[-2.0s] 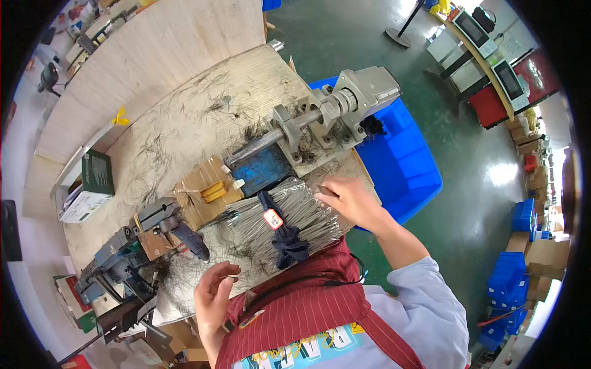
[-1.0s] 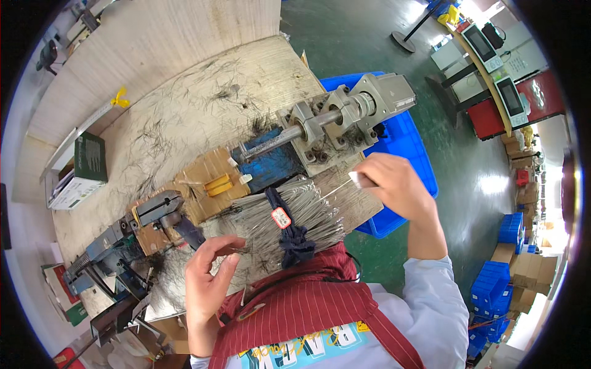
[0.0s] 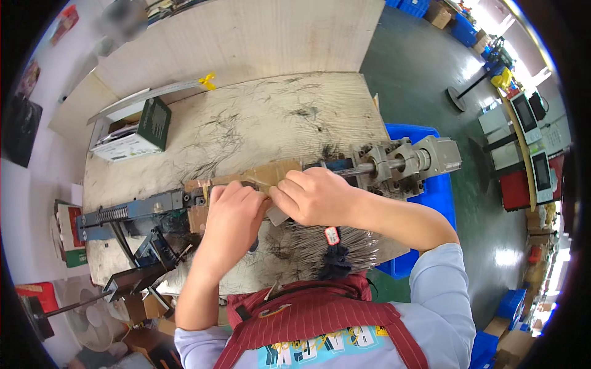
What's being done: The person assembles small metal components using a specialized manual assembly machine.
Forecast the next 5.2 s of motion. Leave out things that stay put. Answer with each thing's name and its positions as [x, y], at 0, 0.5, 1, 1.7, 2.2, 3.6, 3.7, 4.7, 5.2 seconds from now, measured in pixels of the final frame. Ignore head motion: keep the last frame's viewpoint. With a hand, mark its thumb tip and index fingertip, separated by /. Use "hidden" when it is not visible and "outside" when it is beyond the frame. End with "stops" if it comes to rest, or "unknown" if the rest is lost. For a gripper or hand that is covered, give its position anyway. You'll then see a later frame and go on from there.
small flat metal plate: [278, 214] [260, 188] [257, 183] [272, 234] [295, 198] [287, 159] [284, 168] [299, 166] [284, 172]
cloth-wrapped clamp handle: [259, 231] [262, 231] [212, 237] [262, 230] stops
yellow bristle holder: [284, 193] [284, 193] [284, 193] [284, 193] [296, 203] [289, 167] [283, 179] [274, 187] [278, 188]
left hand: [260, 203]/[259, 201] [265, 227]/[255, 220] [215, 239]/[216, 238] [294, 249]/[274, 233] [189, 257]/[195, 264] [283, 190]/[297, 199] [284, 190]/[298, 198] [244, 199]/[275, 185] [252, 200]/[278, 186]
right hand: [294, 198]/[286, 190] [268, 195]/[276, 192] [267, 193]/[275, 191] [273, 242]/[286, 226] [304, 199]/[298, 192] [295, 158]/[293, 150] [294, 168]/[294, 161] [316, 178]/[312, 170] [305, 178]/[308, 171]

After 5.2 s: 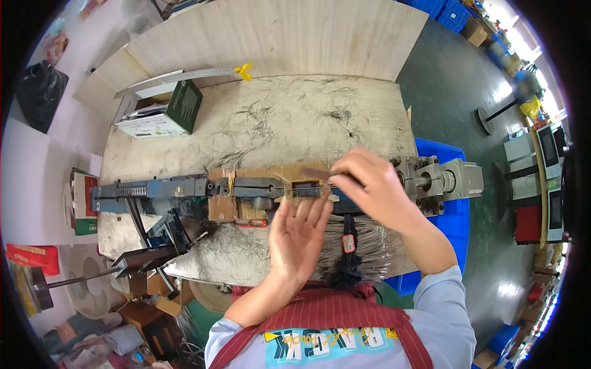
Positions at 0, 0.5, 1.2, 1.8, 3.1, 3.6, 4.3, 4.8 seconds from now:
small flat metal plate: [316, 173] [314, 184] [329, 186] [311, 239] hidden [387, 237] [340, 217] [293, 197]
cloth-wrapped clamp handle: [282, 223] [282, 223] [282, 223] [293, 230] [276, 226] stops
yellow bristle holder: [306, 188] [299, 188] [316, 195] [309, 207] [309, 207] [321, 197] [324, 199] hidden
wire brush stem: [307, 188] [307, 188] [307, 188] [307, 188] [295, 157] [304, 157] stops
left hand: [279, 196]/[306, 186] [277, 195]/[302, 196] [325, 209]/[323, 194] [152, 293]/[162, 296] [247, 242]/[246, 232] [316, 224]/[316, 206] [318, 175]/[312, 176] [242, 207]/[242, 207]
right hand: [335, 183]/[339, 176] [331, 204]/[327, 181] [351, 214]/[344, 185] [305, 248]/[313, 233] [314, 154]/[313, 152] [388, 244]/[395, 243] [371, 168]/[375, 168] [306, 194]/[311, 189]

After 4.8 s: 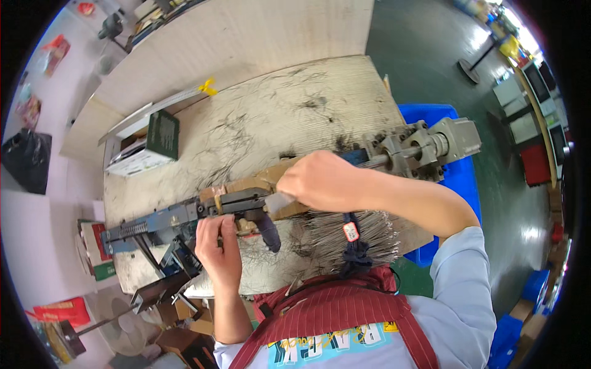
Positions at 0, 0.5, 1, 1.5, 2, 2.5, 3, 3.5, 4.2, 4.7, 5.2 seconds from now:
small flat metal plate: [279, 201] [267, 208] [264, 196] [297, 200] [327, 203] [349, 167] [311, 182] [294, 175] [306, 182] [293, 178] [312, 175]
cloth-wrapped clamp handle: [268, 232] [279, 234] [286, 236] [274, 233] [269, 235] [269, 235] [269, 235] [269, 235] hidden hidden hidden
yellow bristle holder: hidden hidden hidden hidden [324, 208] [339, 179] [302, 181] [294, 184] [286, 190] [282, 191] [289, 198]
left hand: [234, 223]/[234, 223] [285, 229]/[276, 222] [312, 245]/[310, 248] [282, 252]/[271, 242] [212, 262]/[223, 265] [321, 195]/[331, 207] [291, 191]/[306, 197] [292, 194]/[306, 201] [256, 204]/[287, 190] [256, 207]/[287, 194] [273, 208]/[294, 199]
right hand: [292, 195]/[295, 188] [281, 199]/[289, 193] [278, 200]/[286, 192] [306, 213]/[301, 204] [336, 207]/[331, 199] [346, 177]/[343, 163] [319, 179]/[321, 169] [303, 184]/[307, 173] [319, 196]/[312, 182] [313, 196]/[310, 180] [320, 203]/[303, 178]

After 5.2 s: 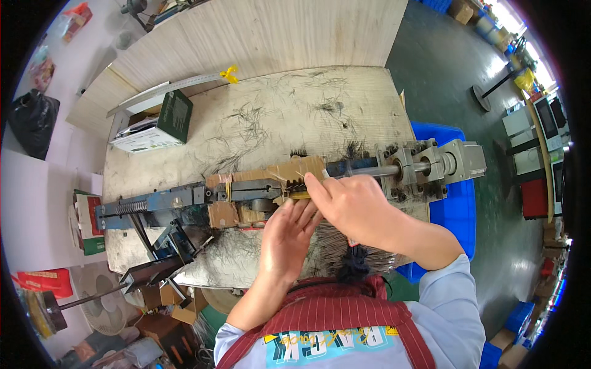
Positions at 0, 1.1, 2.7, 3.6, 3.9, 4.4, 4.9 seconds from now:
small flat metal plate: [325, 175] [305, 239] [404, 224] [305, 211] [282, 182] [274, 194] [275, 189]
cloth-wrapped clamp handle: hidden [295, 222] [274, 231] [274, 231] [274, 231] [276, 228] [292, 233]
yellow bristle holder: [299, 195] [310, 189] [310, 189] hidden hidden hidden hidden
left hand: [282, 202]/[303, 197] [191, 297]/[195, 299] [251, 243]/[255, 236] [286, 200]/[284, 199] [251, 223]/[247, 218] [281, 225]/[276, 218] [308, 241]/[305, 245]
right hand: [329, 204]/[316, 177] [294, 255]/[309, 233] [398, 229]/[409, 227] [326, 190]/[329, 186] [294, 190]/[303, 184] [293, 194]/[296, 188] [292, 195]/[297, 188]

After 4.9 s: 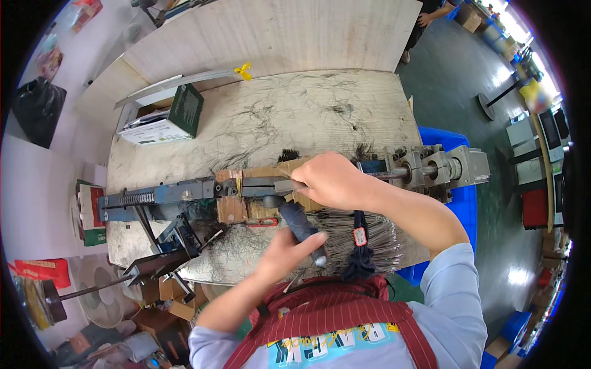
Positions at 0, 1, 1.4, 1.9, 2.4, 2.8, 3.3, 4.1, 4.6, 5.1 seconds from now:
small flat metal plate: [287, 185] [334, 198] [389, 174] [334, 207] [318, 173] [320, 168] [313, 197] [315, 180] [336, 173] [347, 239]
cloth-wrapped clamp handle: [303, 230] [290, 224] stops
yellow bristle holder: hidden [334, 203] [367, 186] [344, 184] [322, 182] [324, 182] [310, 182] [304, 186] [316, 192] [323, 195]
left hand: [317, 238]/[313, 242] [217, 241]/[225, 245] [330, 225]/[336, 241] [310, 187]/[322, 192] [312, 188]/[327, 197] [301, 185]/[324, 180] [278, 193]/[307, 185] [281, 195]/[307, 194] [311, 200]/[321, 191] [215, 278]/[234, 282]
right hand: [303, 192]/[309, 186] [345, 204]/[341, 195] [371, 191]/[370, 179] [347, 200]/[345, 187] [328, 181]/[330, 171] [330, 176]/[334, 165] [331, 197]/[334, 190] [337, 207]/[327, 181] [345, 203]/[335, 174] [339, 245]/[341, 233]

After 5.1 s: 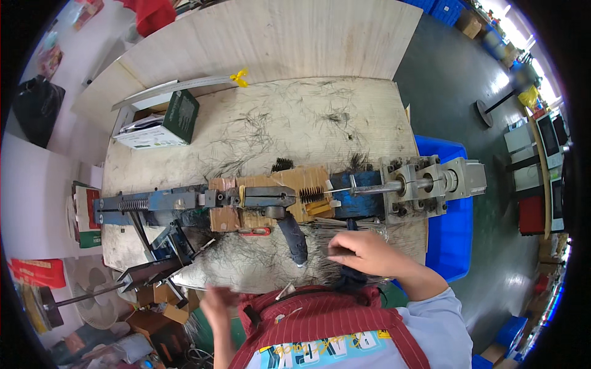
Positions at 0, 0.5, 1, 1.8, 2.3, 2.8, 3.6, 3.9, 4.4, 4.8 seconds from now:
small flat metal plate: [340, 251] [298, 244] [325, 206] [345, 231] [389, 256] [394, 240] [390, 243] [388, 267] [375, 265] [378, 222]
wire brush stem: [314, 194] [314, 194] [313, 192] [293, 150] stops
bundle of wires with dark cloth tie and tag: [358, 236] [358, 236] [358, 236] [358, 236] [362, 250] [364, 250] [358, 249] [365, 250] stops
left hand: [208, 285]/[227, 289] [186, 300]/[187, 301] [292, 266]/[294, 252] [283, 272]/[285, 266] [332, 278]/[330, 240] [326, 285]/[337, 245] [317, 276]/[324, 242] [319, 279]/[324, 247] [338, 286]/[351, 248] [326, 264]/[316, 232]
right hand: [332, 256]/[334, 244] [296, 257]/[309, 235] [344, 199]/[345, 194] [363, 227]/[365, 221] [386, 257]/[386, 261] [390, 243]/[395, 239] [389, 244]/[393, 242] [376, 282]/[391, 253] [366, 277]/[377, 249] [371, 230]/[387, 230]

